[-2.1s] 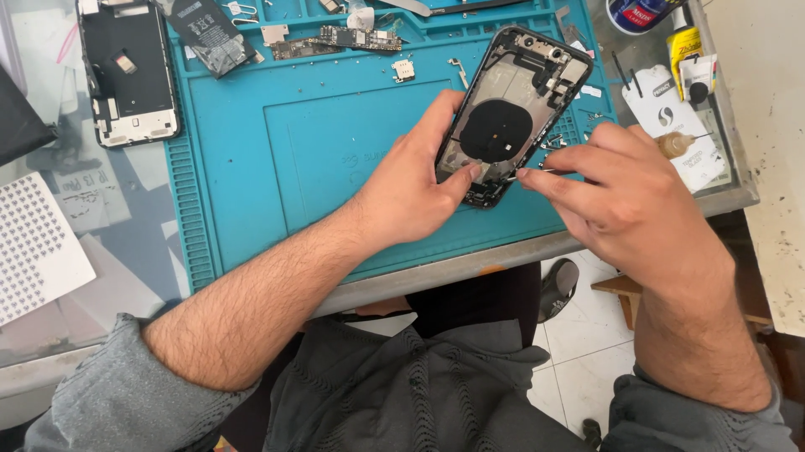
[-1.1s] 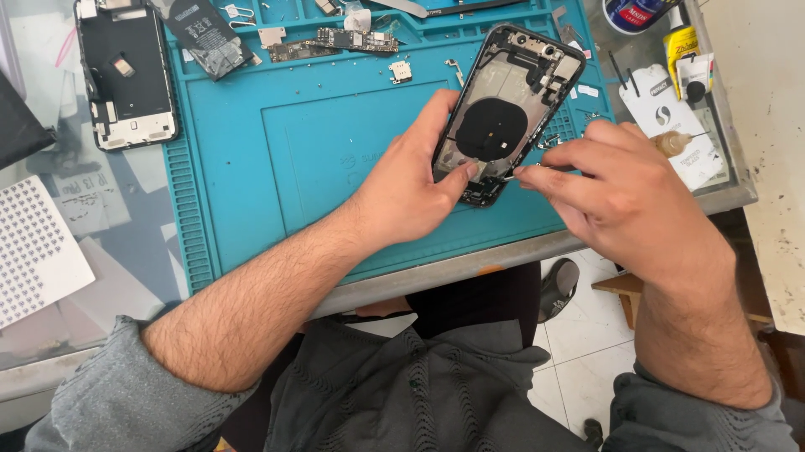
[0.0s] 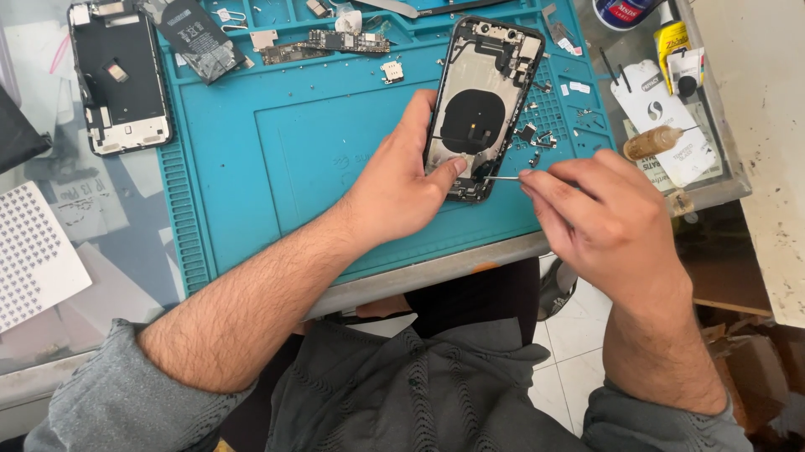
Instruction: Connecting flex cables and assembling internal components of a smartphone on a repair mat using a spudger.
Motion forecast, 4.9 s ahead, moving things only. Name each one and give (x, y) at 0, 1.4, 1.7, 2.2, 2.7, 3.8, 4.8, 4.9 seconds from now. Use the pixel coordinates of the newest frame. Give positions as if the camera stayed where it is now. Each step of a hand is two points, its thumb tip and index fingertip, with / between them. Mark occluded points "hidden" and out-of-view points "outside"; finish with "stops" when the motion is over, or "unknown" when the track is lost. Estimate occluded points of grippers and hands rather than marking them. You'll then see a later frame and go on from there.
open black phone housing: (483, 109) (378, 108) (380, 106) (383, 105) (384, 106) (250, 44) (321, 72) (334, 83)
thin precision screwdriver: (518, 178) (424, 181) (425, 179) (423, 178) (423, 179) outside hidden hidden
flat metal pry tool: (387, 6) (387, 6) (387, 6) (387, 6) (387, 6) (387, 6) outside outside
left hand: (461, 159)/(454, 116) (370, 156)/(376, 110) (368, 156)/(378, 105) (369, 155)/(379, 104) (371, 157)/(381, 105) (283, 89)/(249, 30) (343, 156)/(322, 47) (348, 163)/(331, 54)
right hand: (528, 182)/(526, 176) (423, 180)/(418, 175) (425, 179)/(420, 175) (425, 179)/(419, 175) (427, 180)/(421, 176) (386, 1)/outside outside outside

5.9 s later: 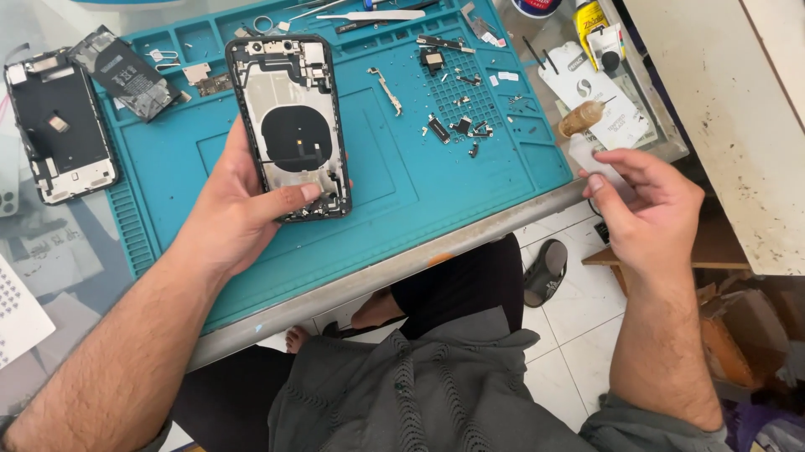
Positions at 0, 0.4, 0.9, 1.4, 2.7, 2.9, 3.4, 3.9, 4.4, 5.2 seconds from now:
open black phone housing: (291, 128) (292, 129) (294, 131) (296, 130) (305, 136) (315, 135) (322, 137) (323, 138) (326, 140) (319, 143)
flat metal pry tool: (609, 173) (580, 166) (565, 175) (570, 170) (571, 169) (558, 167) (459, 184) (379, 196) (374, 198) (366, 196)
left hand: (315, 191)/(289, 104) (316, 191)/(291, 102) (319, 193)/(295, 103) (321, 193)/(297, 102) (326, 197)/(303, 105) (331, 196)/(304, 102) (334, 201)/(318, 113) (331, 209)/(322, 122) (330, 207)/(324, 119) (321, 194)/(317, 120)
right hand: (594, 176)/(601, 155) (566, 168)/(562, 151) (551, 176)/(545, 159) (557, 174)/(551, 155) (562, 174)/(553, 153) (547, 178)/(538, 150) (444, 198)/(431, 171) (369, 201)/(344, 193) (356, 201)/(348, 197) (347, 206)/(332, 196)

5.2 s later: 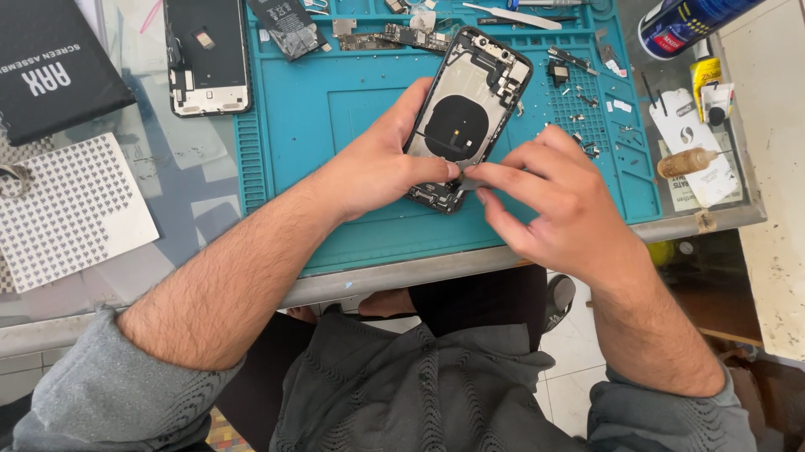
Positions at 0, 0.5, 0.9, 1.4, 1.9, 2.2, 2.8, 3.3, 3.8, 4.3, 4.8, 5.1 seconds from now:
open black phone housing: (465, 119) (466, 114) (457, 112) (465, 121) (465, 140) (464, 138) (468, 142) (470, 144) (472, 173) (467, 108) (473, 126) (478, 132)
flat metal pry tool: (481, 182) (515, 200) stops
small amber needle-tip bottle: (686, 163) (686, 163) (686, 163) (694, 162) (558, 224) (531, 215) (520, 216) (515, 217) (549, 228) (552, 193) (535, 188) (533, 193)
left hand: (456, 168)/(465, 97) (459, 156)/(459, 82) (463, 158)/(455, 85) (465, 167)/(462, 89) (458, 174)/(467, 110) (459, 173)/(468, 112) (463, 178)/(471, 117) (464, 183)/(475, 116) (446, 192)/(484, 145) (454, 150)/(464, 96) (444, 162)/(473, 98) (447, 166)/(478, 108)
right hand: (478, 186)/(471, 172) (514, 206)/(509, 186) (585, 195)/(596, 183) (688, 162)/(711, 155) (554, 237)/(584, 196) (532, 219)/(529, 196) (520, 213)/(510, 199) (517, 211)/(504, 201) (572, 227)/(543, 203) (579, 187)/(560, 175) (552, 178)/(537, 173) (544, 182)/(532, 178)

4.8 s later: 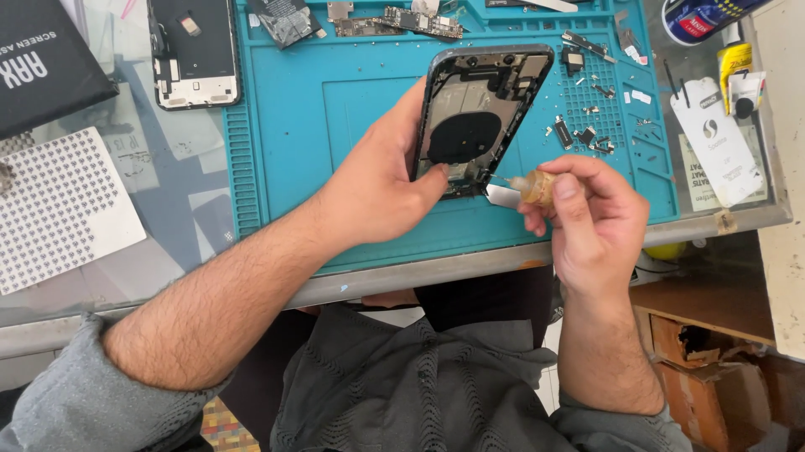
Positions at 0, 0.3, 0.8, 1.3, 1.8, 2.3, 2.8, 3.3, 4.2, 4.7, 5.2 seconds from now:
open black phone housing: (475, 123) (481, 129) (483, 142) (481, 151) (477, 146) (455, 113) (449, 110) stops
small amber needle-tip bottle: (542, 188) (540, 194) (534, 196) (539, 201) (545, 205) (586, 210) (745, 201) (705, 216) (703, 210) (772, 161) (757, 159)
left hand: (444, 162)/(477, 91) (447, 167)/(482, 104) (448, 172)/(464, 149) (440, 179)/(455, 162) (443, 175)/(455, 157) (437, 159)/(455, 83) (440, 155)/(456, 75) stops
right hand: (561, 179)/(545, 172) (553, 183)/(540, 177) (541, 189)/(536, 182) (530, 195)/(536, 181) (539, 195)/(542, 183) (607, 209)/(599, 189) (762, 206)/(771, 191) (717, 199)/(703, 197) (716, 195)/(703, 195) (794, 155)/outside (731, 187)/(751, 174)

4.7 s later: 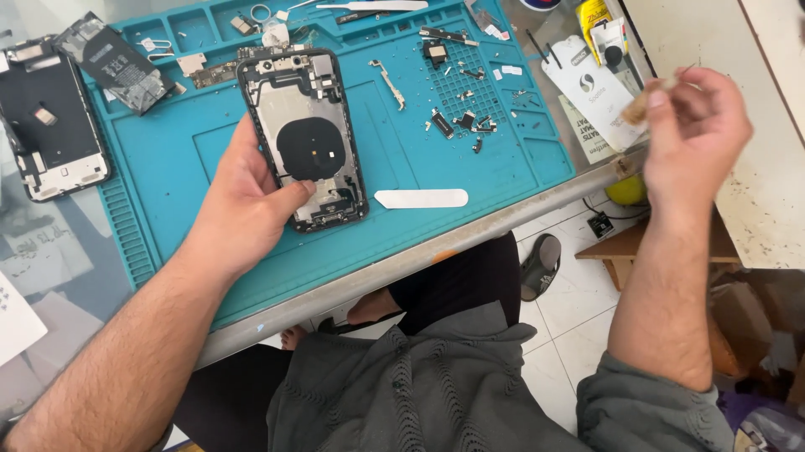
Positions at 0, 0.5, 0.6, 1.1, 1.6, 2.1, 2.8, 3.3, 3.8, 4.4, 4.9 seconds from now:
open black phone housing: (304, 139) (306, 137) (304, 135) (289, 129) (298, 132) (300, 131) (296, 131) (296, 132) (302, 134) (310, 126) (306, 126)
flat metal pry tool: (421, 198) (421, 198) (421, 198) (418, 190) (414, 192) (517, 143) (572, 158) (569, 164) (527, 163) (389, 174) (379, 167)
left hand: (315, 179)/(308, 108) (317, 179)/(308, 105) (315, 178)/(304, 103) (319, 160)/(277, 86) (333, 177)/(297, 98) (334, 180)/(306, 106) (334, 180)/(300, 116) (335, 180)/(303, 117) (339, 181)/(308, 108) (338, 183)/(307, 101) (322, 165)/(299, 94)
right hand: (657, 94)/(672, 74) (595, 142)/(606, 127) (503, 192)/(505, 170) (432, 208)/(428, 194) (407, 204)/(397, 186) (513, 150)/(492, 136) (557, 155)/(551, 137) (557, 159)/(549, 146) (511, 180)/(507, 144) (382, 182)/(366, 165) (367, 180)/(343, 169)

